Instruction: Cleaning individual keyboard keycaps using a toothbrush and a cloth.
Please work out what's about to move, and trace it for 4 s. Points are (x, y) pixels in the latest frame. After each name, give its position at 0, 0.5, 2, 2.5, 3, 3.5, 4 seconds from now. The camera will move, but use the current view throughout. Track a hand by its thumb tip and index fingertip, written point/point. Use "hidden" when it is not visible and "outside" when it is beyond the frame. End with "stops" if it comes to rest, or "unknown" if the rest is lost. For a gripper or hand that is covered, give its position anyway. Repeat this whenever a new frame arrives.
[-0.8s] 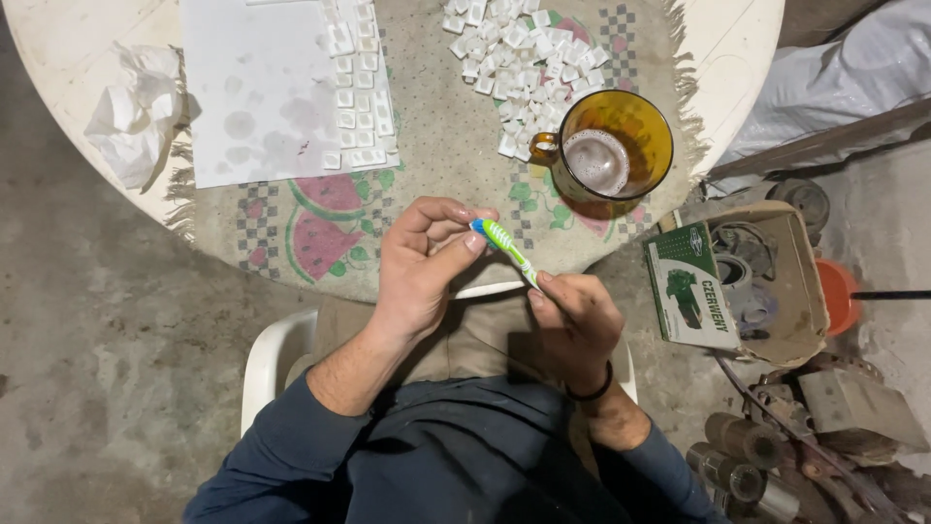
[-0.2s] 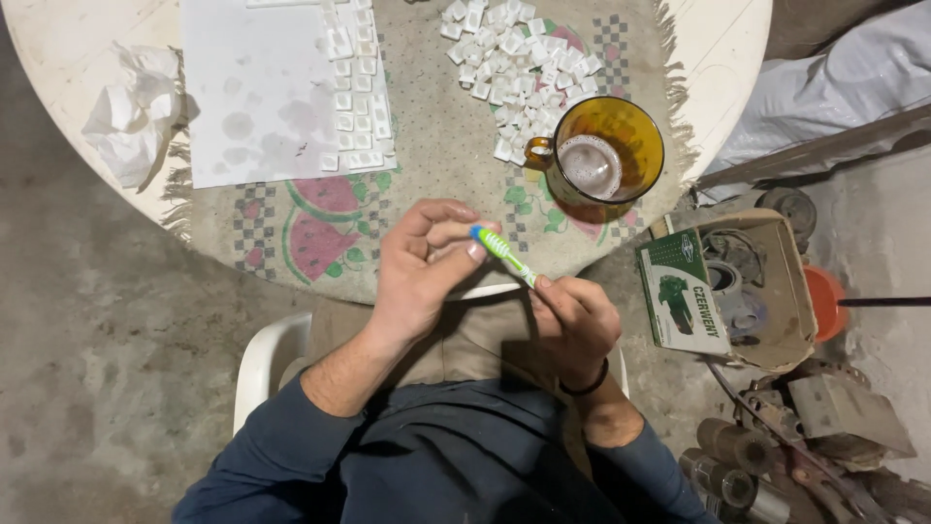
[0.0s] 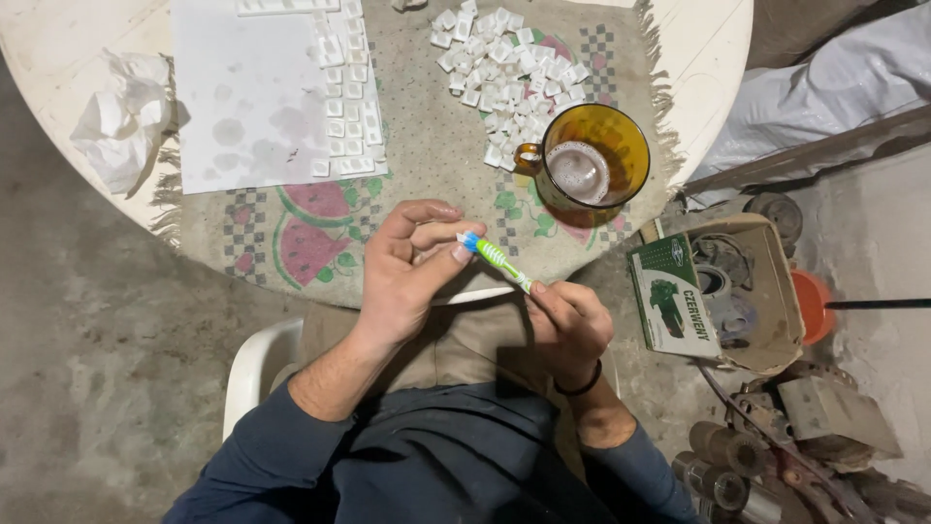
green and white toothbrush: (531, 288) (534, 288) (664, 168) stops
white keycap: (463, 237) (462, 242) (277, 253) (93, 287) hidden hidden hidden
crumpled white tissue: (124, 119) (124, 119) (124, 119) (126, 122) (412, 251) (463, 255) (441, 254)
left hand: (464, 252)/(456, 217) (467, 257)/(461, 221) (275, 262)/(267, 240) (101, 297)/(77, 285) (383, 266)/(384, 248) (428, 280)/(433, 242) (415, 266)/(417, 247)
right hand: (528, 293)/(535, 285) (524, 292)/(535, 286) (472, 137)/(481, 107) (148, 144)/(138, 111) (426, 270)/(433, 238) (476, 261)/(476, 231) (450, 257)/(441, 233)

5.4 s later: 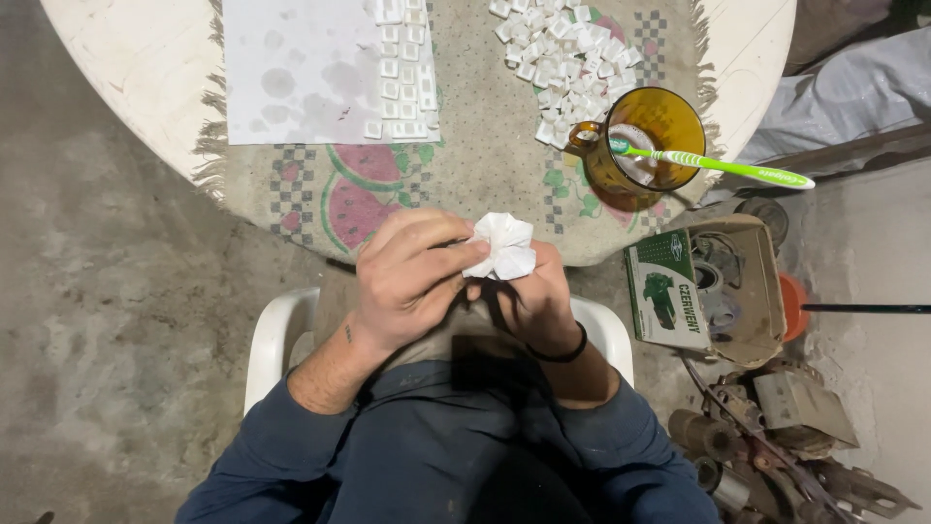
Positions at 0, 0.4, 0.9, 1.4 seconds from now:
crumpled white tissue: (500, 246) (508, 224) (518, 229) (514, 243)
left hand: (470, 266)/(479, 244) (445, 251)/(466, 230) (491, 250)/(494, 228) (490, 255)/(484, 235)
right hand: (492, 268)/(470, 264) (515, 239)/(482, 233) (511, 243)/(494, 239) (511, 253)/(495, 248)

